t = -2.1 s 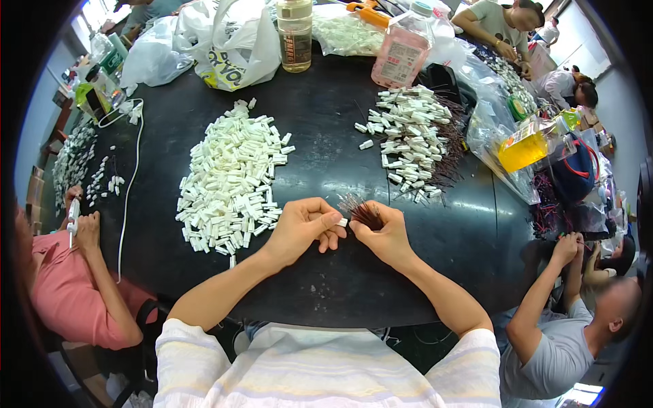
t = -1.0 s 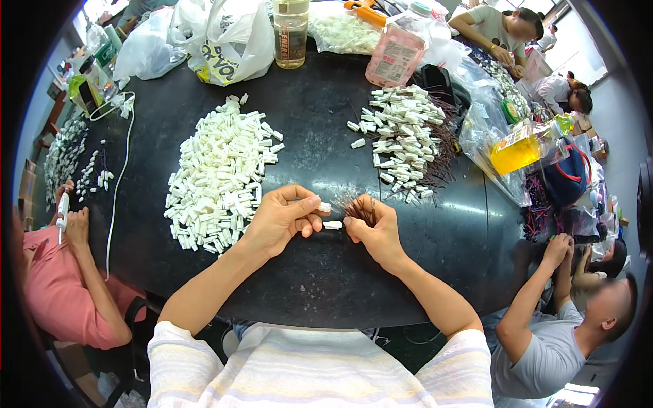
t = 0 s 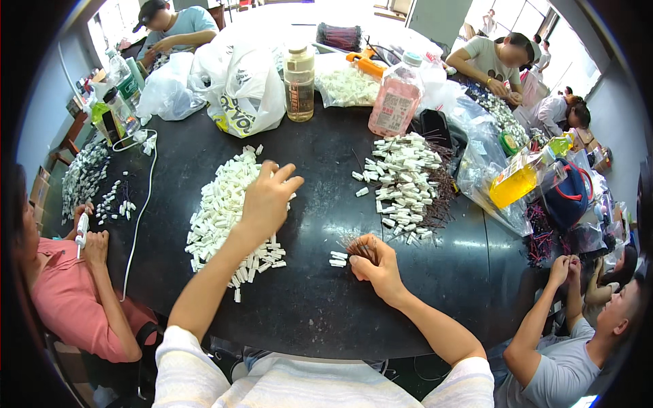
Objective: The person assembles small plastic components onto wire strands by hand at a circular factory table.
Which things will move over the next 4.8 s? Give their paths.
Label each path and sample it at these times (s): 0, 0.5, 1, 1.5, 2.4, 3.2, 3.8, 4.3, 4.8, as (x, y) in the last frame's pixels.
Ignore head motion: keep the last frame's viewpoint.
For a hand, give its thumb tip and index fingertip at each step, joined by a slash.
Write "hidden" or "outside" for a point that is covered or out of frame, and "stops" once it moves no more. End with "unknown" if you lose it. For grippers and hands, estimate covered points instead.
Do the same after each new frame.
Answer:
white plastic connector: hidden (319, 240) (323, 254) (324, 254) (332, 251) hidden hidden hidden hidden
white plastic connector: hidden hidden hidden hidden hidden (320, 243) (331, 253) (329, 246) (330, 247)
left hand: (287, 191)/(298, 180) (324, 247)/(321, 238) (327, 262)/(325, 250) (327, 261)/(326, 252) (315, 219)/(313, 205) (315, 233)/(311, 235) (326, 245)/(324, 249) (318, 226)/(320, 217) (285, 213)/(290, 205)

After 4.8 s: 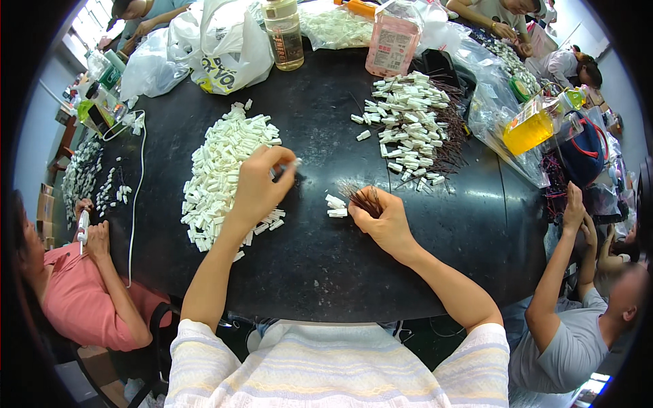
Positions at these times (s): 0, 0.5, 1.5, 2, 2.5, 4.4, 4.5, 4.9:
white plastic connector: (337, 213) (339, 217) (337, 221) (341, 226) (336, 218) (339, 222) stops
white plastic connector: (297, 162) (337, 207) (333, 199) (344, 208) (337, 200) hidden hidden hidden
left hand: (282, 168)/(287, 158) (327, 208)/(331, 202) (325, 189)/(329, 192) (342, 205)/(338, 206) (271, 153)/(275, 145) (303, 163)/(305, 152) (292, 157)/(296, 144) (327, 202)/(330, 193)

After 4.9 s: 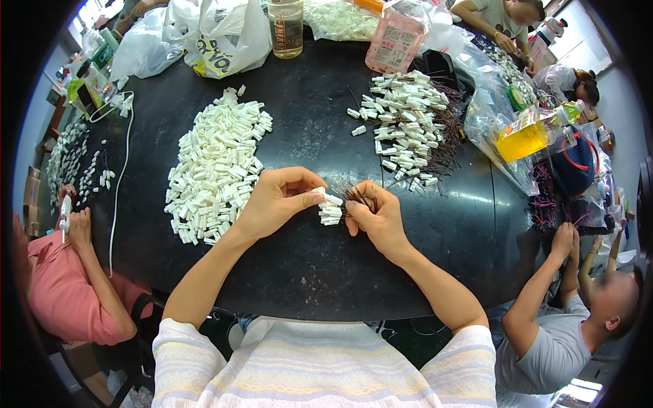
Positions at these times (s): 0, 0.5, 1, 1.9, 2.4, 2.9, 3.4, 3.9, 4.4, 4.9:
white plastic connector: (318, 191) (320, 194) (328, 206) (327, 198) hidden hidden hidden hidden hidden hidden
white plastic connector: hidden hidden hidden (297, 167) (313, 191) (330, 200) (328, 203) (328, 192) hidden hidden
left hand: (319, 197)/(322, 188) (318, 202)/(324, 191) (320, 209)/(324, 201) (296, 164)/(298, 159) (315, 198)/(317, 185) (315, 203)/(320, 197) (321, 207)/(324, 197) (283, 154)/(281, 145) (311, 169)/(315, 169) (318, 179)/(317, 182)

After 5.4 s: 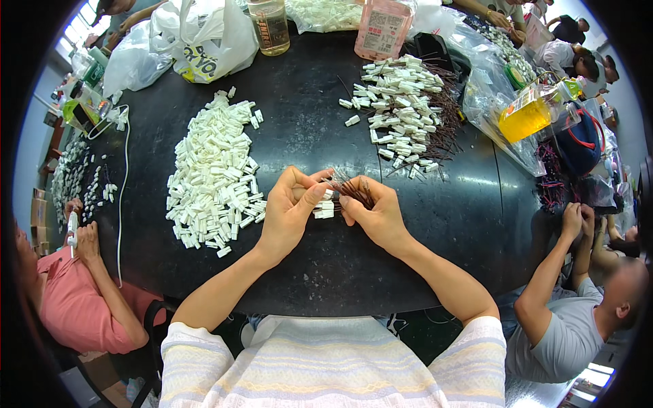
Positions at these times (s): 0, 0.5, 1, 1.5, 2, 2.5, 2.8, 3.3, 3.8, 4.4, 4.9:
bundle of brown wires: (354, 191) (392, 147) (450, 65) (413, 137) (433, 133) (451, 129) (486, 131) (362, 186) (370, 193) (365, 195) (440, 141)
white plastic connector: hidden hidden hidden hidden (293, 150) (398, 180) (366, 181) (309, 184) (323, 194) (328, 203) (361, 167)
left hand: (322, 186)/(316, 189) (293, 162)/(304, 162) (218, 133)/(224, 122) (263, 116)/(265, 114) (290, 153)/(301, 143) (403, 182)/(399, 179) (373, 135)/(381, 129) (307, 173)/(323, 171) (316, 192)/(329, 192) (322, 200)/(331, 199) (358, 168)/(361, 164)
right hand: (343, 198)/(342, 199) (383, 146)/(378, 148) (450, 70)/(452, 67) (414, 116)/(401, 128) (370, 154)/(362, 161) (475, 122)/(464, 121) (480, 125)/(470, 123) (348, 194)/(349, 198) (351, 204)/(357, 206) (347, 207)/(351, 208) (425, 145)/(415, 150)

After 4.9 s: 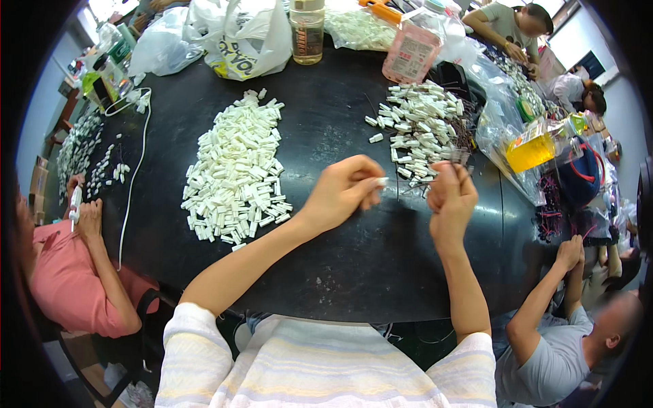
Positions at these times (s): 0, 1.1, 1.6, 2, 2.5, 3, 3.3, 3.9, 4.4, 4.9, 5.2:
bundle of brown wires: (456, 166) (374, 195) (406, 177) (381, 191) (387, 202) (386, 205) (383, 208) (376, 208) (378, 212) (378, 197) (388, 201)
white plastic connector: hidden hidden hidden (280, 114) (342, 200) (340, 206) (338, 209) (344, 213) (349, 217) (355, 196) (354, 196)
left hand: (379, 183)/(382, 179) (273, 113)/(282, 104) (270, 123)/(275, 118) (280, 130)/(285, 128) (335, 192)/(340, 193) (341, 203)/(341, 205) (347, 217)/(346, 206) (353, 222)/(351, 205) (343, 219)/(348, 212) (280, 170)/(286, 161) (305, 177)/(301, 171)
right hand: (442, 168)/(433, 172) (366, 200)/(358, 206) (402, 176)/(391, 178) (376, 194)/(372, 198) (367, 206)/(371, 208) (364, 212)/(368, 213) (362, 216)/(368, 216) (358, 216)/(363, 214) (359, 219)/(362, 218) (370, 204)/(372, 206) (371, 203)/(369, 207)

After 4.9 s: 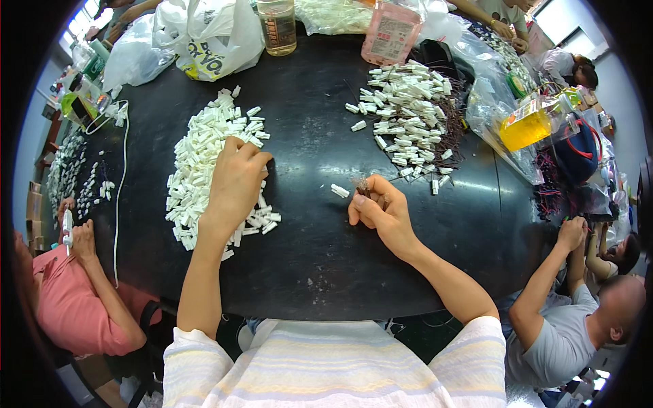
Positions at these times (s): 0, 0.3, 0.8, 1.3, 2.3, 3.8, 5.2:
white plastic connector: (340, 191) (339, 191) (340, 211) (335, 214) (333, 203) (339, 193) (341, 191)
white plastic connector: hidden hidden (324, 200) (324, 203) (334, 195) (338, 183) (340, 182)
white plastic connector: hidden hidden (268, 156) (268, 156) (286, 160) (332, 197) (341, 196)
left hand: (261, 171)/(266, 160) (286, 175)/(281, 169) (327, 206)/(331, 194) (329, 210)/(330, 198) (277, 165)/(276, 161) (322, 190)/(318, 197) (331, 196)/(336, 187)
right hand: (356, 198)/(359, 200) (358, 197)/(356, 201) (355, 206)/(358, 204) (350, 212)/(356, 210) (352, 207)/(354, 205) stops

